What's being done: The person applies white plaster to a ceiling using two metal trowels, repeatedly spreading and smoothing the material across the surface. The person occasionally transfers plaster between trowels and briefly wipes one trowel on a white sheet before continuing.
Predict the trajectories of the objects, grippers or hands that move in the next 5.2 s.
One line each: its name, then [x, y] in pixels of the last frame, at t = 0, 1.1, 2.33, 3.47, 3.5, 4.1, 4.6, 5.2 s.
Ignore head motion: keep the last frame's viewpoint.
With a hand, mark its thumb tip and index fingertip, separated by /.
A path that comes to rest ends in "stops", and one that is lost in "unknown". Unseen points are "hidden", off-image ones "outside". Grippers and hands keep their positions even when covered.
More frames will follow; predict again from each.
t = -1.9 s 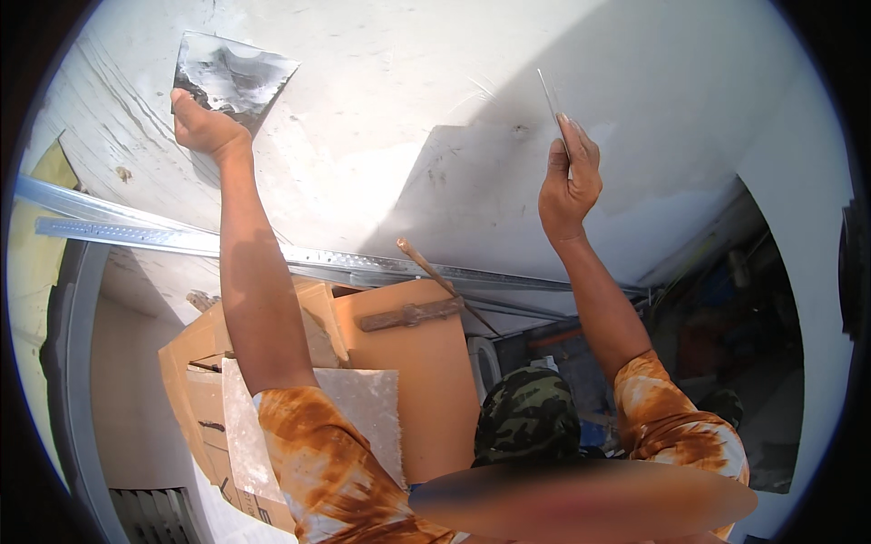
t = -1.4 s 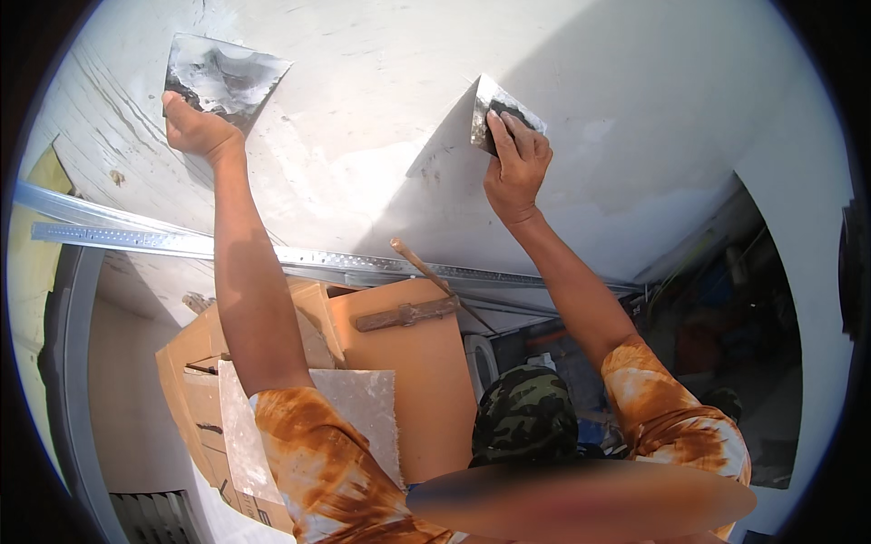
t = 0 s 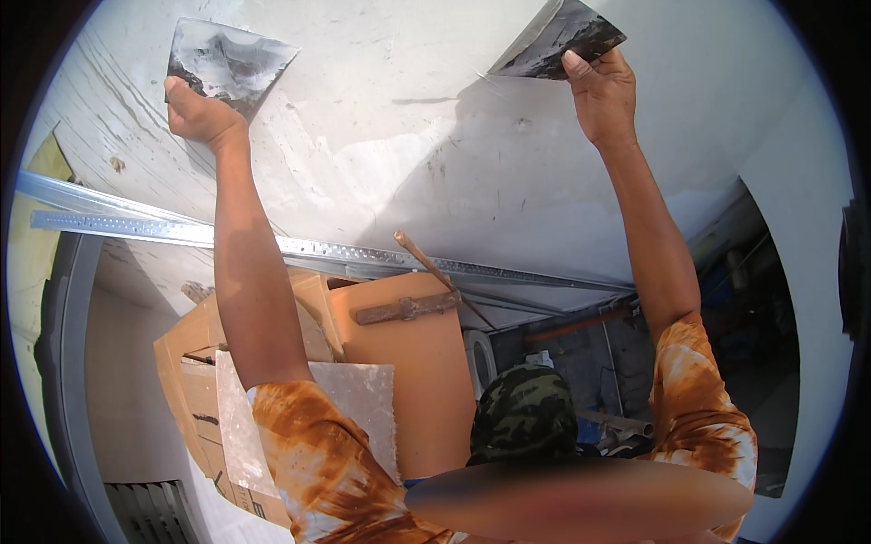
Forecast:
small metal plastering trowel: [558, 41] [548, 44] [535, 61] [525, 179] [526, 178] [617, 147] [432, 158] [490, 123]
right hand: [567, 51]/[568, 37] [553, 56]/[554, 42] [542, 65]/[543, 51] [548, 179]/[534, 176] [546, 180]/[531, 177] [606, 163]/[612, 145] [435, 178]/[418, 154] [502, 147]/[483, 129]

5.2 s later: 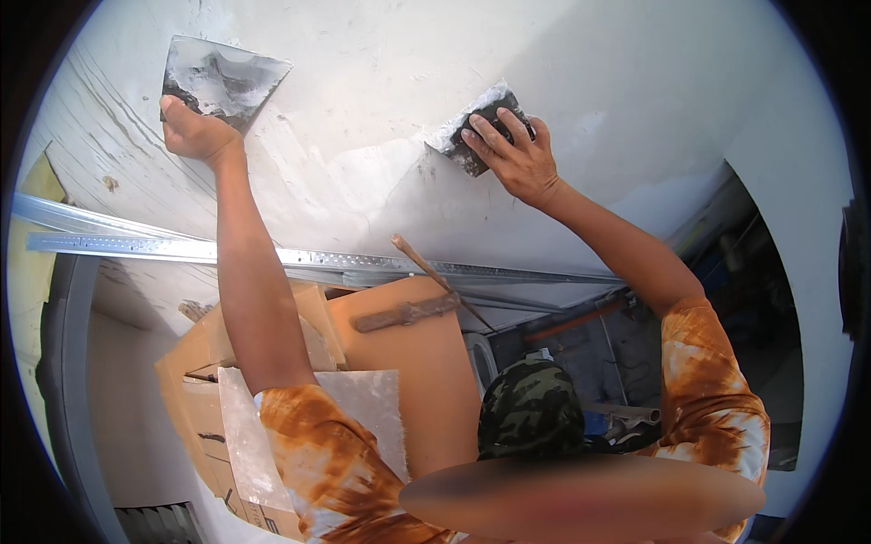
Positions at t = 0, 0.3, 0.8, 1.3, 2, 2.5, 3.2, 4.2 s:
wide metal plastering trowel: [222, 82] [222, 81] [220, 83] [221, 84] [224, 82] [211, 94] hidden [758, 356]
small metal plastering trowel: [480, 129] [514, 160] [481, 175] [505, 89] [502, 100] [634, 186] [771, 348] outside
left hand: [163, 100]/[191, 92] [163, 101]/[190, 90] [165, 100]/[188, 90] [166, 100]/[189, 88] [168, 101]/[187, 85] [162, 111]/[171, 104] [337, 30]/[315, 16] [771, 351]/[763, 345]
right hand: [493, 152]/[473, 136] [534, 174]/[513, 160] [492, 192]/[477, 179] [529, 103]/[506, 88] [494, 134]/[496, 97] [623, 195]/[618, 188] [785, 349]/[774, 339] outside

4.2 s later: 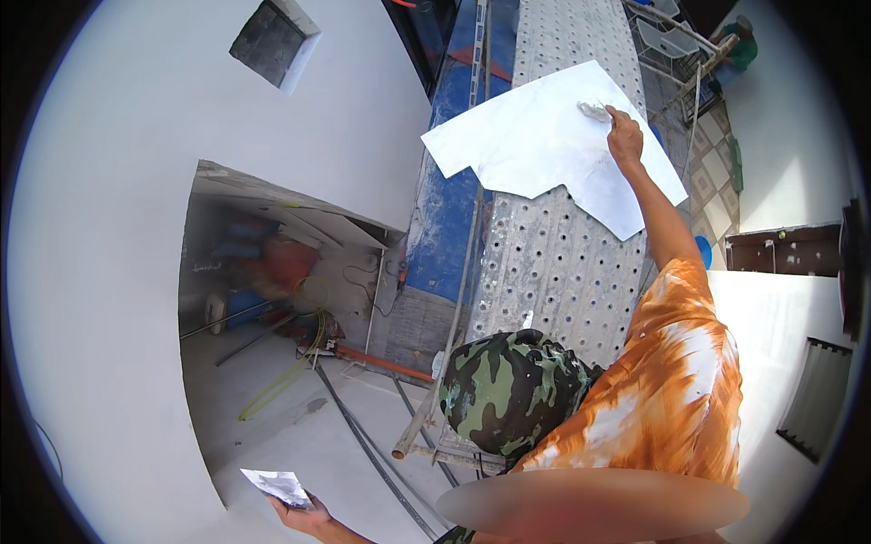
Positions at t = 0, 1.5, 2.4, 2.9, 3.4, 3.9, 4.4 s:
wide metal plastering trowel: [278, 486] [322, 411] [377, 358] [296, 505] outside outside outside
small metal plastering trowel: [602, 114] [599, 117] [374, 330] [305, 422] outside outside outside
left hand: [268, 499]/[269, 484] [296, 430]/[294, 410] [350, 369]/[352, 350] [318, 529]/[301, 515] outside outside outside
right hand: [611, 124]/[603, 109] [608, 119]/[599, 114] [404, 332]/[365, 349] [284, 411]/[288, 414] outside outside outside

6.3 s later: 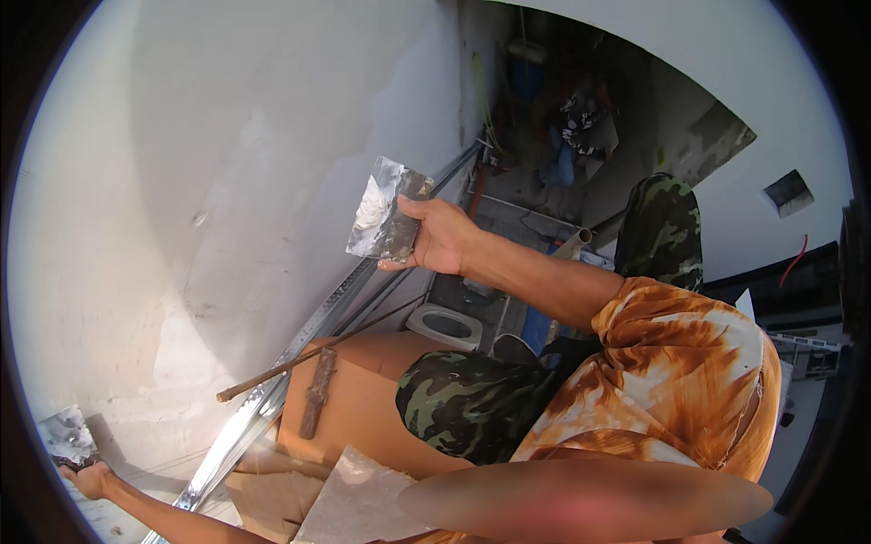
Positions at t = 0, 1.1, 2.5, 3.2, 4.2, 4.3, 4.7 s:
wide metal plastering trowel: hidden [67, 415] [70, 435] [72, 432] [75, 440] [75, 439] [69, 428]
small metal plastering trowel: [389, 211] [191, 285] [233, 150] [143, 351] [292, 160] [299, 131] [164, 206]
right hand: [397, 194]/[379, 199] [214, 306]/[199, 304] [251, 157]/[228, 172] [178, 347]/[167, 346] [307, 159]/[276, 152] [309, 144]/[290, 123] [191, 234]/[152, 211]

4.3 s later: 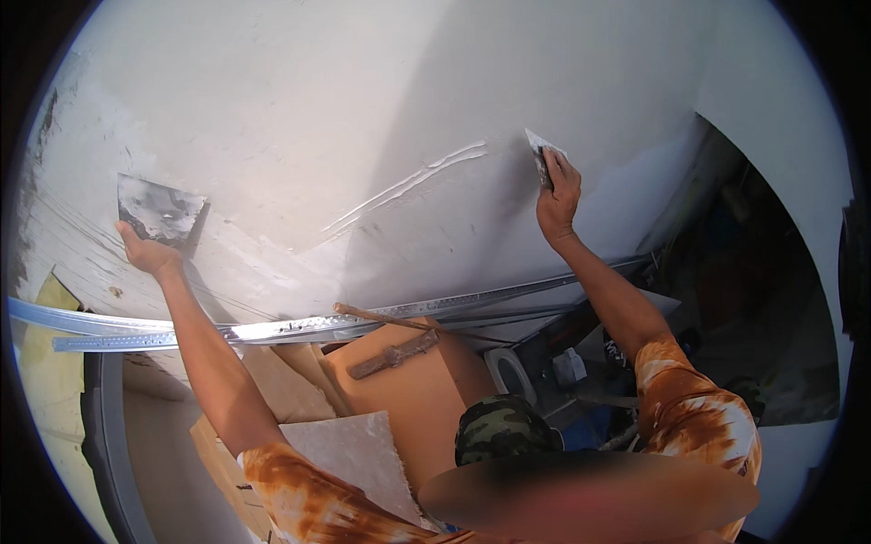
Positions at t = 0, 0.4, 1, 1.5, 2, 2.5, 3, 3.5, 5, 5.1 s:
small metal plastering trowel: [544, 156] [406, 128] [317, 238] [550, 144] [294, 249] [531, 155] [513, 164] [538, 107] [338, 206] [356, 191]
right hand: [545, 171]/[543, 145] [411, 166]/[395, 125] [340, 268]/[321, 258] [556, 155]/[533, 139] [323, 267]/[316, 258] [543, 162]/[516, 156] [523, 186]/[508, 154] [524, 136]/[540, 107] [355, 223]/[338, 220] [368, 209]/[349, 209]

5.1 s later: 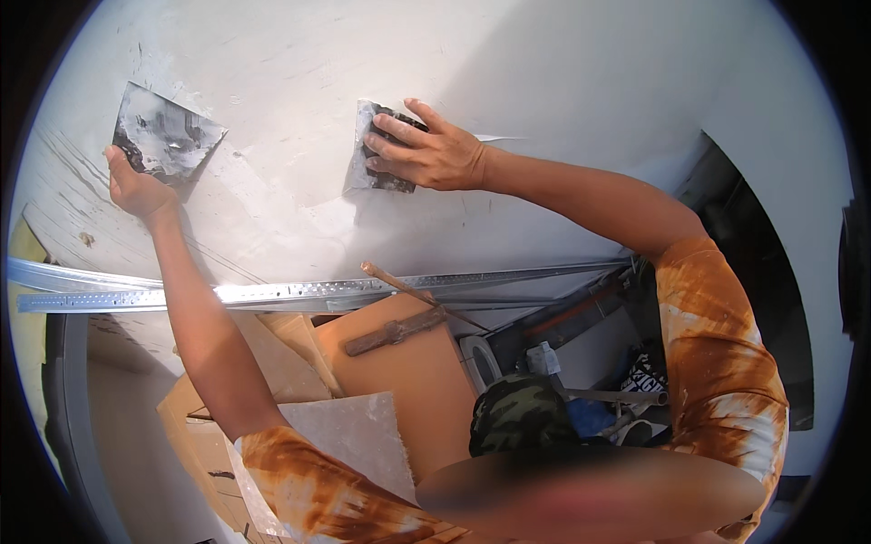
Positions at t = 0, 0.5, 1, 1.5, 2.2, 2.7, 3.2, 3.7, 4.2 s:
wide metal plastering trowel: [165, 135] [166, 128] [159, 137] [166, 136] [577, 288] [662, 312] [656, 313] [546, 237] [300, 202]
small metal plastering trowel: [386, 147] [466, 169] [442, 139] [616, 194] [633, 340] [659, 286] [746, 324] [685, 291] [710, 312]
left hand: [109, 149]/[128, 133] [107, 146]/[127, 129] [105, 152]/[123, 136] [107, 148]/[130, 137] [557, 284]/[579, 273] [648, 356]/[650, 310] [631, 298]/[635, 283] [517, 247]/[516, 231] [324, 200]/[296, 205]
right hand: [396, 167]/[376, 165] [491, 178]/[463, 172] [446, 161]/[427, 150] [611, 207]/[610, 190] [649, 342]/[633, 345] [686, 269]/[667, 267] [731, 347]/[738, 318] [693, 301]/[684, 288] [716, 322]/[709, 314]

